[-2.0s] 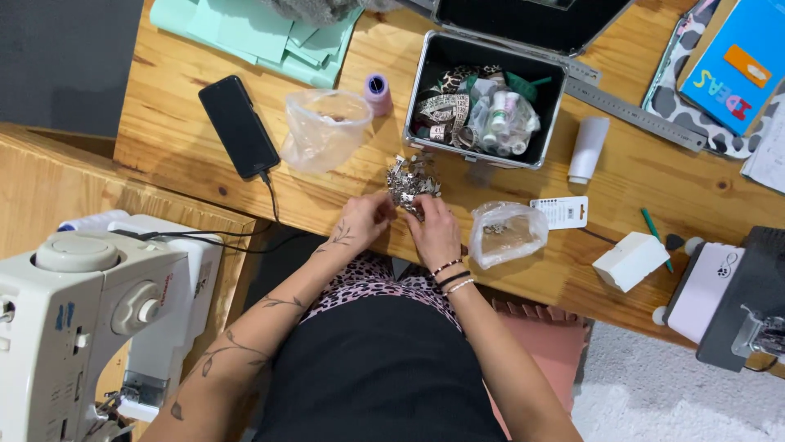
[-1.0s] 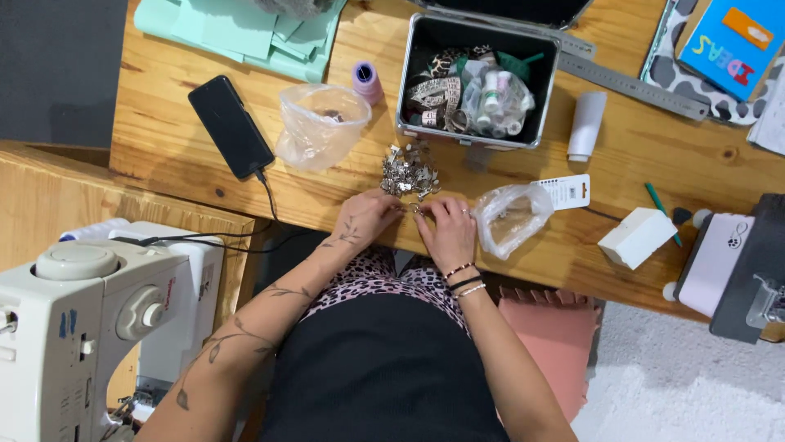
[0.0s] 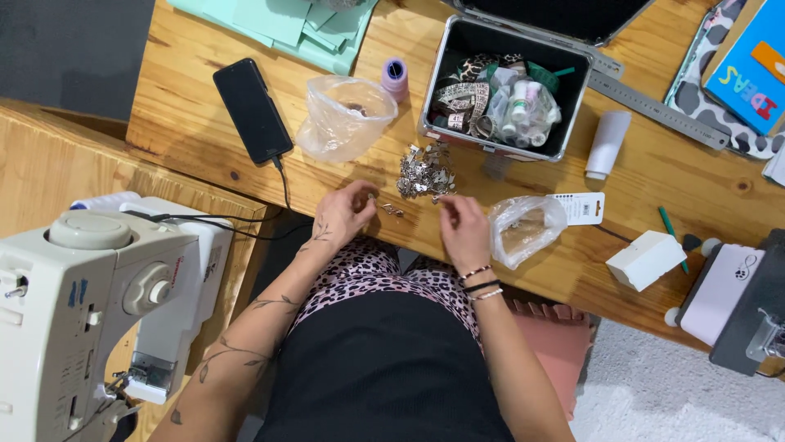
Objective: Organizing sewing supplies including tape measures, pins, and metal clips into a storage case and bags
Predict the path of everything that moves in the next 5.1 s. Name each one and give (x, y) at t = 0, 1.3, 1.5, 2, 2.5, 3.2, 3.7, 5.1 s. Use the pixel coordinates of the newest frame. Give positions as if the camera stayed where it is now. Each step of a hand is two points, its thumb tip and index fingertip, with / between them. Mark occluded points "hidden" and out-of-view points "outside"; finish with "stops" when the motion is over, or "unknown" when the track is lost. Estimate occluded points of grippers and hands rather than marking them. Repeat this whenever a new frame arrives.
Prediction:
left hand: (375, 205)/(379, 194) (368, 190)/(370, 179) (368, 191)/(372, 175) (443, 232)/(459, 217) (465, 233)/(471, 227) (390, 204)/(399, 195) (362, 188)/(375, 181) (376, 208)/(376, 203)
right hand: (441, 214)/(438, 203) (414, 203)/(420, 187) (411, 202)/(415, 194) (490, 189)/(492, 183) (446, 194)/(445, 182) (490, 197)/(502, 182) (454, 200)/(462, 189) (389, 208)/(398, 206)

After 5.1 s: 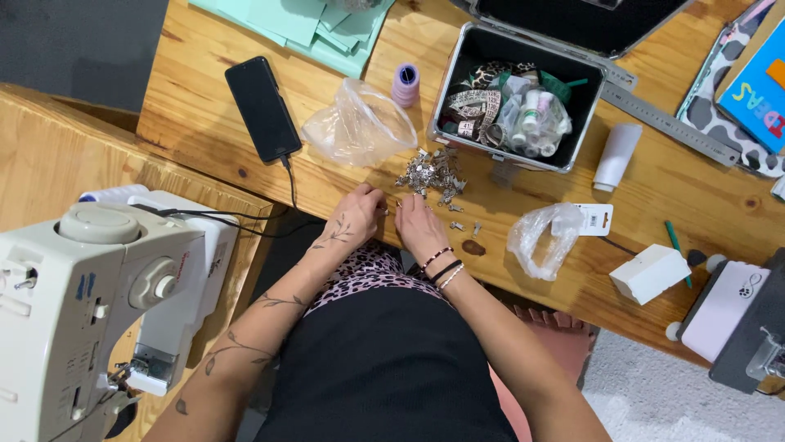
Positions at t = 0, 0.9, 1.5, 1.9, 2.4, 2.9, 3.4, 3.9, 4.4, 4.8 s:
large translucent plastic bag: (358, 125) (358, 125) (381, 171) (368, 206) (367, 170) (359, 174) (357, 173) (358, 177) (353, 174) (344, 165)
bunch of small metal clips: (430, 174) (390, 200) (372, 129) (354, 161) (353, 183) (344, 186) (338, 195) (327, 200) (334, 188) (343, 191)
left hand: (381, 209)/(382, 204) (407, 158)/(398, 191) (379, 108)/(394, 110) (356, 141)/(369, 137) (363, 177)/(369, 158) (347, 189)/(350, 167) (338, 196)/(338, 163) (333, 200)/(342, 160) (333, 171)/(344, 153) (335, 168)/(349, 160)
right hand: (394, 210)/(403, 208) (449, 201)/(441, 186) (427, 183)/(424, 172) (365, 163)/(369, 155) (391, 160)/(386, 138) (384, 170)/(377, 154) (382, 173)/(374, 155) (380, 171)/(372, 149) (379, 170)/(372, 163) (345, 199)/(345, 185)

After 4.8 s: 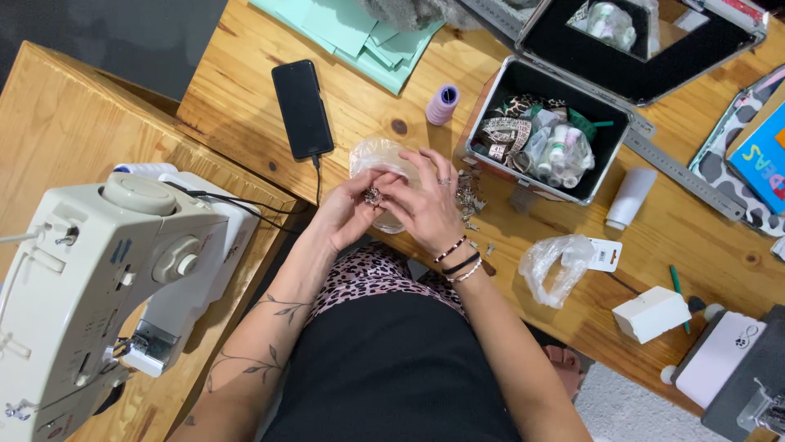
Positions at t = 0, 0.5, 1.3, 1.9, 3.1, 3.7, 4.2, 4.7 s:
large translucent plastic bag: (380, 172) (381, 172) (375, 150) (378, 158) stops
bunch of small metal clips: (373, 196) (372, 195) (375, 176) (378, 162) stops
left hand: (372, 173)/(386, 168) (360, 168)/(379, 173) (357, 137)/(361, 126) (427, 226)/(437, 211) (405, 221)/(412, 208) (428, 204)/(427, 187) (430, 210)/(426, 205) (360, 186)/(373, 173)
right hand: (381, 203)/(383, 190) (378, 203)/(379, 181) (443, 218)/(449, 211) (462, 221)/(461, 208) (481, 221)/(477, 213) (476, 214)/(483, 214) (499, 206)/(486, 220) (393, 193)/(378, 177)

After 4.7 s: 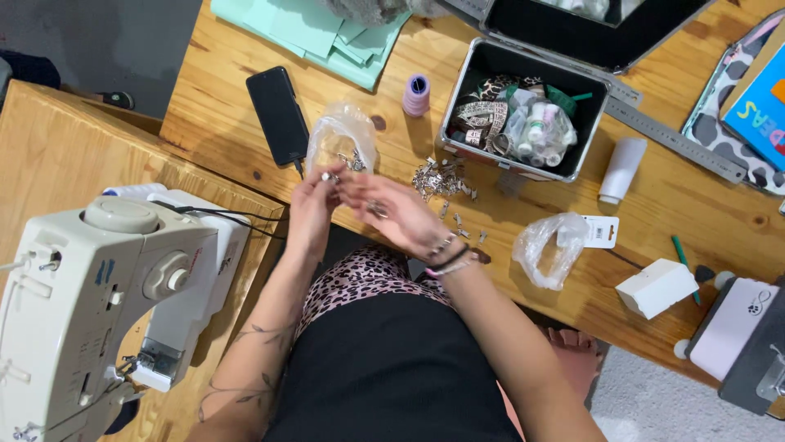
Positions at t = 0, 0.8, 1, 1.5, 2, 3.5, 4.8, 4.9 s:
left hand: (334, 183)/(347, 169) (411, 196)/(420, 183) (408, 187)/(419, 172) (417, 191)/(420, 185) (421, 190)/(419, 187) (378, 177)/(395, 174) (422, 193)/(429, 184) (422, 191)/(426, 184)
right hand: (367, 186)/(352, 172) (416, 207)/(423, 193) (423, 203)/(424, 195) (491, 204)/(487, 206) (477, 182)/(478, 186) (381, 211)/(362, 189) (452, 195)/(455, 188) (455, 193)/(458, 188)

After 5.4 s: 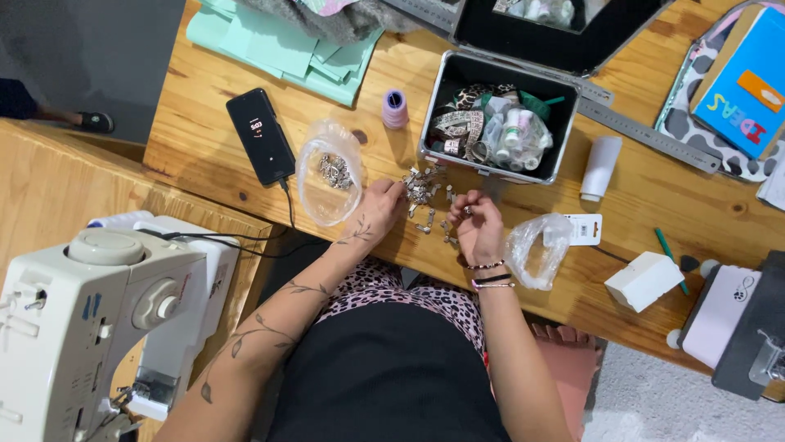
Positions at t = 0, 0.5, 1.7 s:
left hand: (402, 200)/(401, 196) (390, 231)/(400, 212) (399, 214)/(403, 209)
right hand: (472, 202)/(472, 200) (412, 202)/(416, 189) (431, 194)/(436, 196)

